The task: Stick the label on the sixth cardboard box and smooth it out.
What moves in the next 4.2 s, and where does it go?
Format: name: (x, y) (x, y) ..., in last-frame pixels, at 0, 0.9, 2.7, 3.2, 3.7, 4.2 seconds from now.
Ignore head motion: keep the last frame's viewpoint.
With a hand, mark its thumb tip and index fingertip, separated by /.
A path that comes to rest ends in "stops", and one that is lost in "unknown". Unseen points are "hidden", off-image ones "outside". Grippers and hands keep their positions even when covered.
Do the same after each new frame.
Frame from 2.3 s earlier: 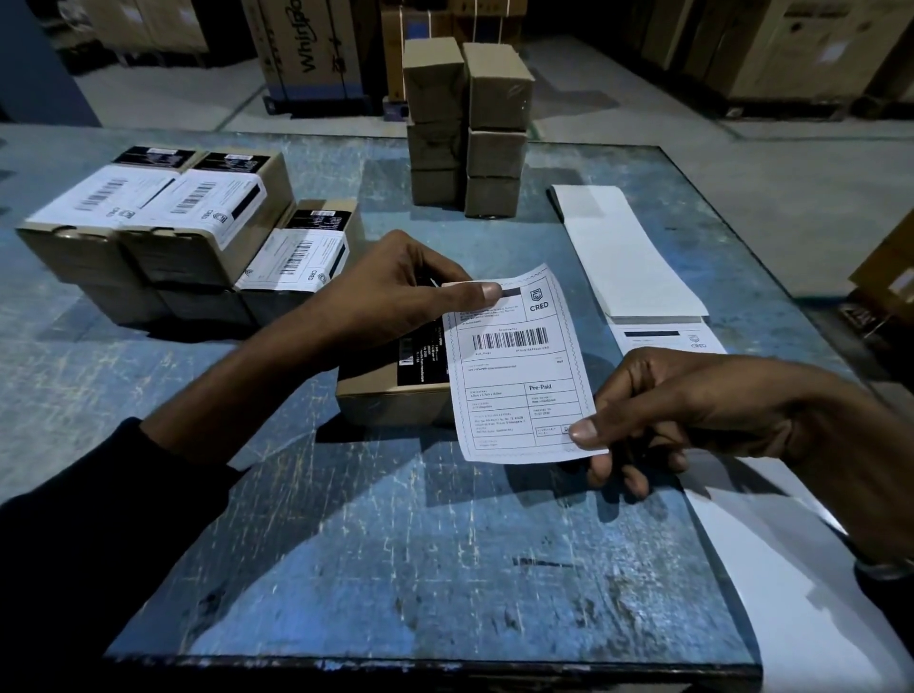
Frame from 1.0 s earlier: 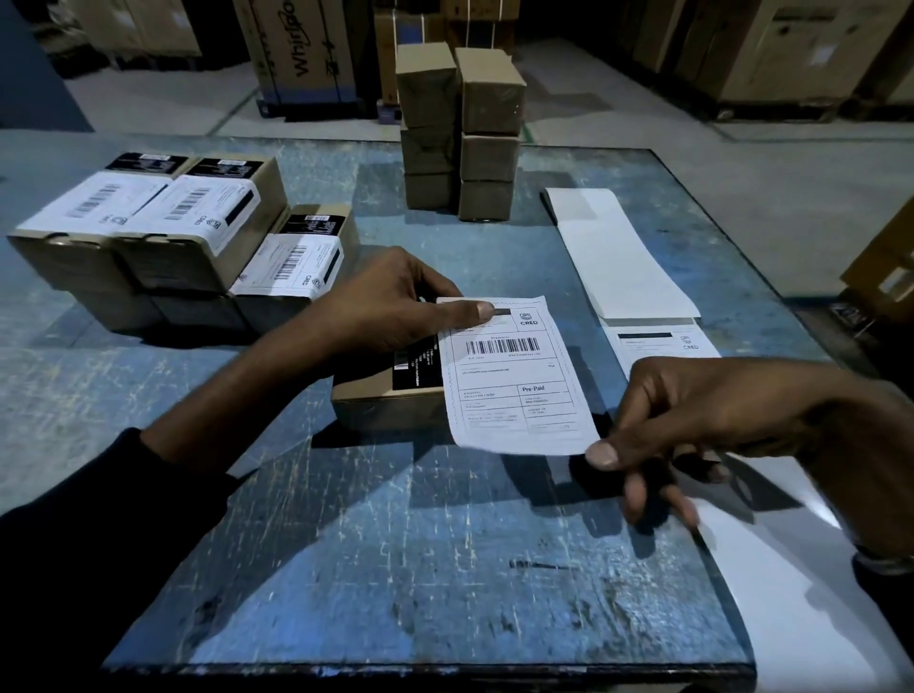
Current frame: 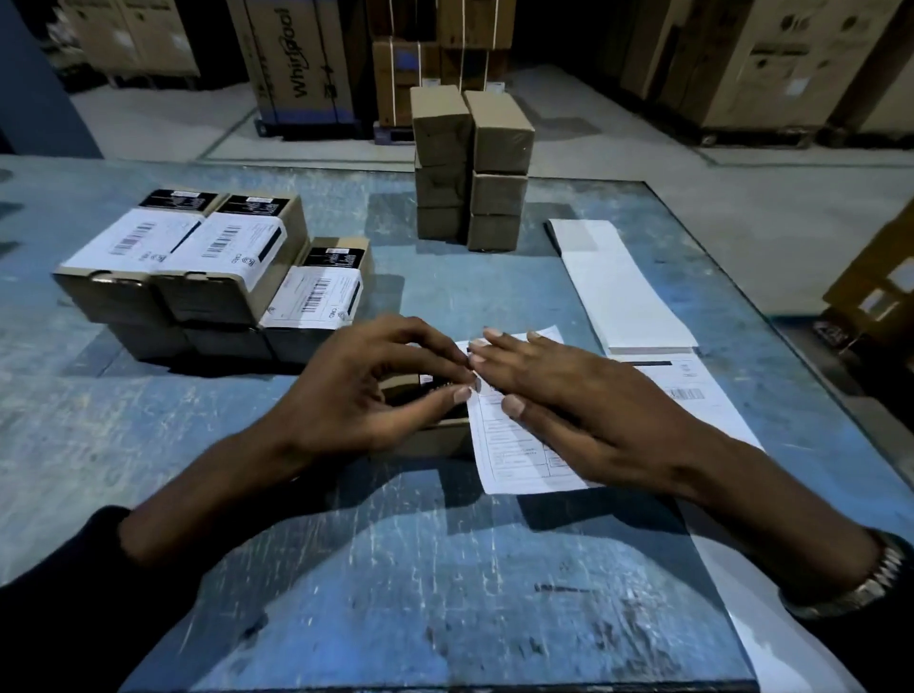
white shipping label: (514, 429) (511, 386) (517, 394) (504, 398) (528, 335) (524, 382)
small cardboard box with black sticker: (446, 414) (454, 405) (461, 407) (452, 402) (469, 377) (460, 406)
left hand: (461, 388)/(468, 375) (451, 381)/(443, 388) (447, 380)/(446, 386) (448, 449)/(455, 386) (420, 401)/(433, 348) (413, 414)/(432, 360)
right hand: (511, 395)/(475, 349) (493, 453)/(468, 357) (499, 408)/(524, 335) (522, 417)/(511, 348) (668, 280)/(585, 308) (533, 383)/(534, 295)

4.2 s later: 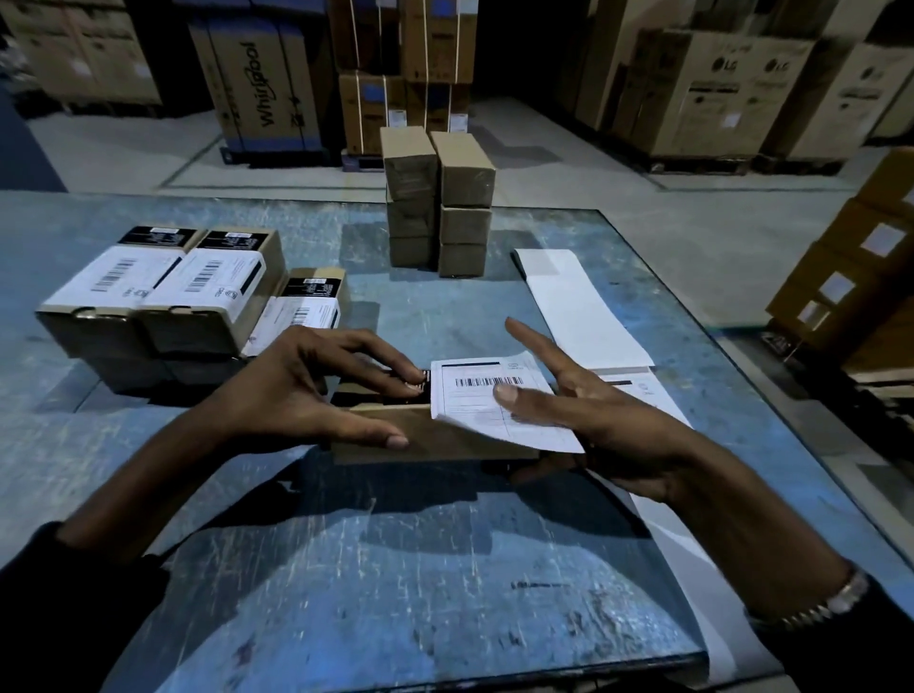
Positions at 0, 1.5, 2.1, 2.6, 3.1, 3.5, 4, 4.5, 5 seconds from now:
white shipping label: (493, 397) (495, 387) (496, 376) (501, 373) (510, 370) (498, 342) (497, 324) stops
small cardboard box with black sticker: (436, 421) (445, 389) (449, 382) (456, 380) (461, 381) (457, 364) (457, 378) stops
left hand: (393, 431)/(408, 381) (453, 374)/(418, 351) (451, 403)/(419, 360) (450, 389)/(429, 363) (460, 388)/(441, 362) (442, 360)/(423, 354) (445, 346)/(429, 370) (454, 345)/(434, 376) (457, 347)/(427, 384)
right hand: (501, 397)/(499, 319) (501, 381)/(502, 308) (517, 405)/(512, 306) (495, 417)/(517, 334) (481, 377)/(507, 355) (484, 400)/(548, 290) (498, 345)/(557, 283) (501, 336)/(539, 308) (471, 355)/(552, 305)

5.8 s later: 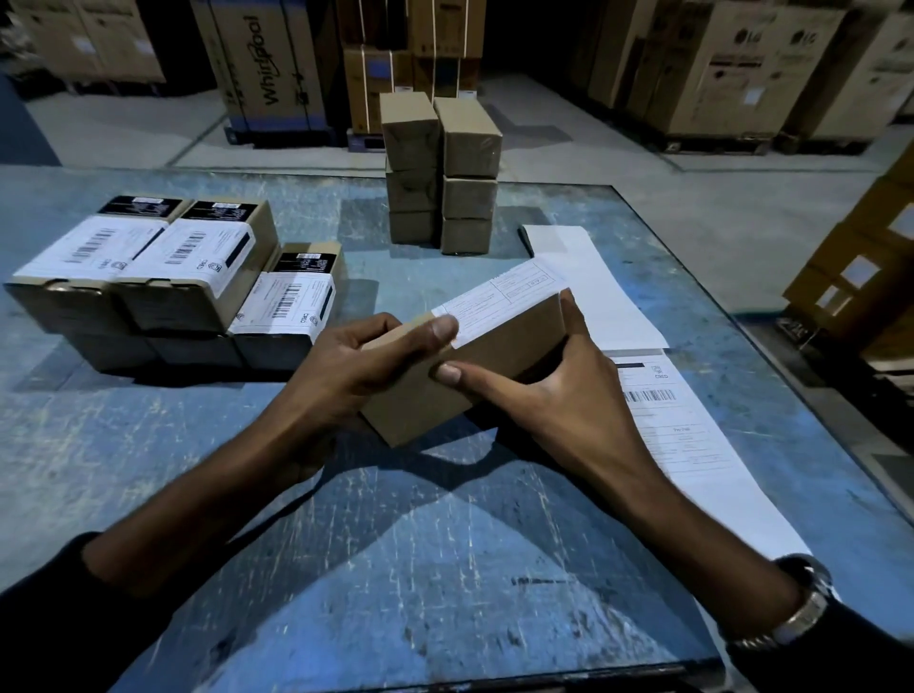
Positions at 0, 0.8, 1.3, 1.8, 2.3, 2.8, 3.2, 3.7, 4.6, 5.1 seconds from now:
white shipping label: (497, 297) (495, 332) (515, 347) (500, 403) (512, 399) (537, 387) (487, 408) (538, 385) (469, 392) (464, 410)
small cardboard box with black sticker: (460, 357) (452, 344) (467, 353) (463, 394) (454, 391) (451, 395) (462, 392) (448, 387) (454, 389) (449, 398)
left hand: (453, 326)/(425, 365) (429, 387)/(422, 310) (446, 390)/(413, 259) (461, 397)/(451, 338) (441, 415)/(439, 351) (435, 414)/(438, 353) (439, 427)/(440, 356) (434, 413)/(438, 352) stops
right hand: (443, 371)/(519, 299) (494, 344)/(539, 281) (506, 376)/(509, 329) (494, 419)/(498, 336) (463, 487)/(468, 406) (438, 462)/(456, 378) (479, 408)/(502, 325) (406, 471)/(443, 368) (438, 406)/(479, 318) (429, 454)/(465, 339)

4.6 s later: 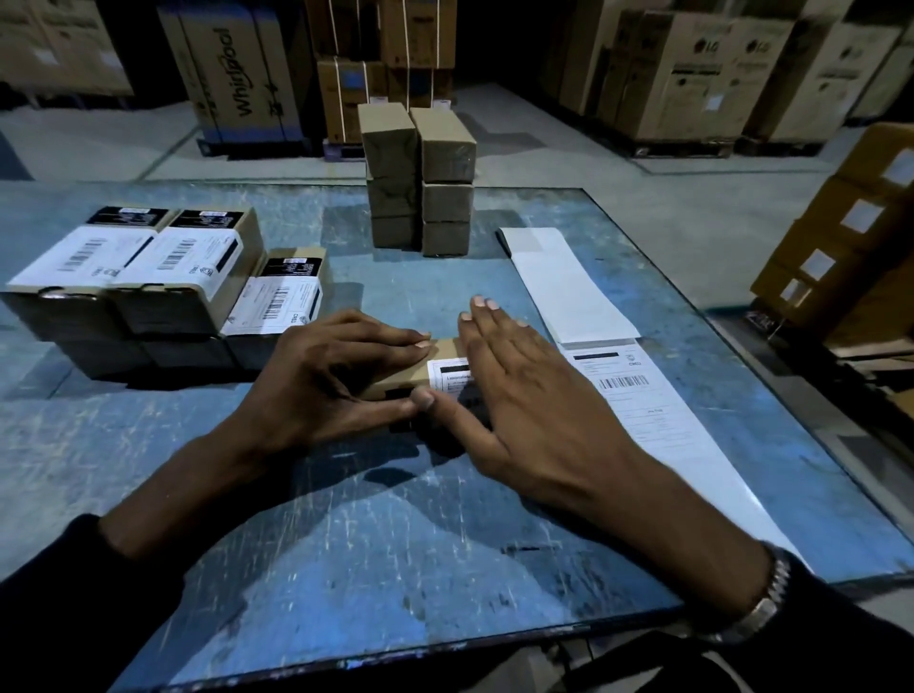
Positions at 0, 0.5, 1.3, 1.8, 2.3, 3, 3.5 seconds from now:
white shipping label: (454, 379) (450, 395) (470, 318) (428, 312) (416, 322) (412, 351) (404, 334)
small cardboard box with black sticker: (440, 377) (435, 386) (458, 318) (417, 305) (409, 315) (425, 313) (422, 306)
left hand: (423, 403)/(423, 343) (422, 403)/(424, 347) (436, 352)/(416, 277) (390, 272)/(401, 243) (378, 282)/(389, 266) (376, 282)/(408, 272) (365, 240)/(404, 266)
right hand: (426, 390)/(460, 311) (420, 434)/(448, 330) (502, 346)/(508, 282) (441, 333)/(460, 188) (413, 338)/(433, 224) (406, 313)/(428, 265) (391, 286)/(419, 262)

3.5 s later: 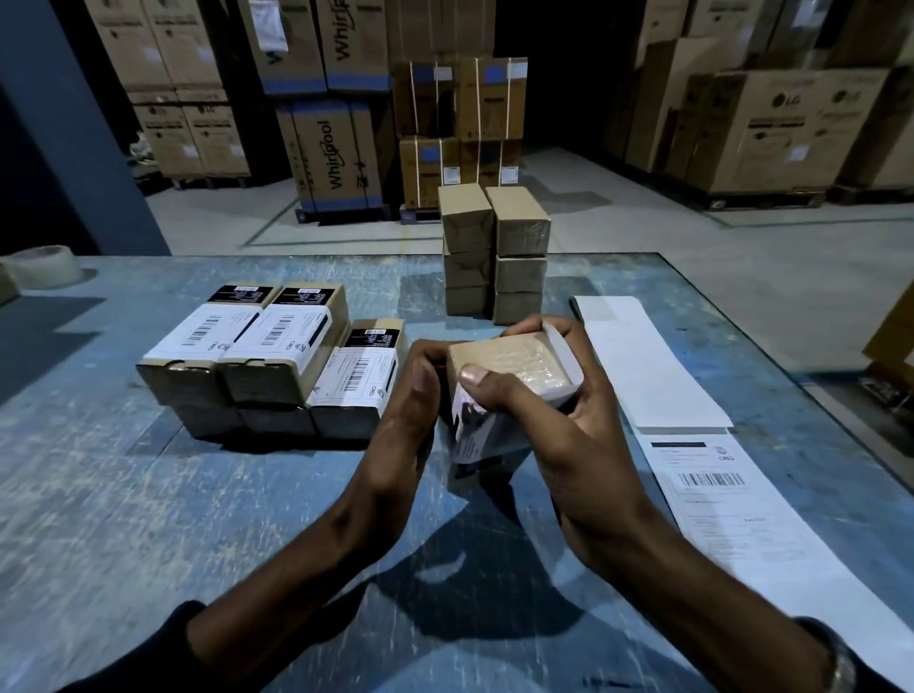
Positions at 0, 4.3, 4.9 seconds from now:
white shipping label: (486, 429) (501, 407) (507, 387)
left hand: (454, 342)/(485, 356) (509, 450)/(483, 345) (493, 435)/(491, 361)
right hand: (474, 380)/(501, 353) (528, 352)/(519, 293) (499, 388)/(521, 303)

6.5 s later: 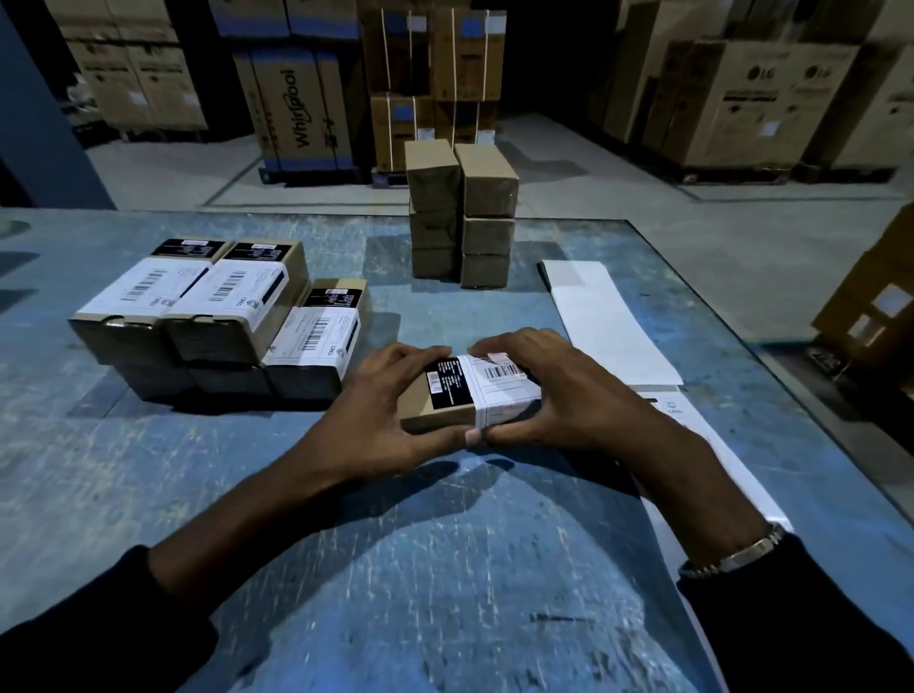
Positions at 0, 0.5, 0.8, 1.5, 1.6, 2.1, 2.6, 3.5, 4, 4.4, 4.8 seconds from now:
white shipping label: (503, 386) (513, 385) (523, 306) (389, 313) (369, 303) (325, 294) (328, 297) (295, 306) stops
small cardboard box with black sticker: (471, 393) (478, 393) (471, 284) (391, 288) (370, 284) (325, 290) (319, 296) (305, 308) stops
left hand: (468, 435)/(452, 346) (459, 441)/(449, 343) (406, 322)/(332, 252) (438, 320)/(388, 283) (415, 307)/(357, 253) (360, 301)/(301, 263) (350, 302)/(308, 257) (459, 344)/(442, 312) (461, 405)/(463, 376) (456, 380)/(444, 347) (459, 382)/(446, 351)
right hand: (479, 436)/(470, 347) (520, 443)/(504, 340) (490, 365)/(536, 290) (411, 432)/(459, 326) (421, 414)/(466, 321) (448, 379)/(487, 309) (438, 406)/(456, 348) (478, 370)/(482, 358) (488, 213)/(514, 209) (459, 189)/(510, 144) (460, 189)/(502, 160)

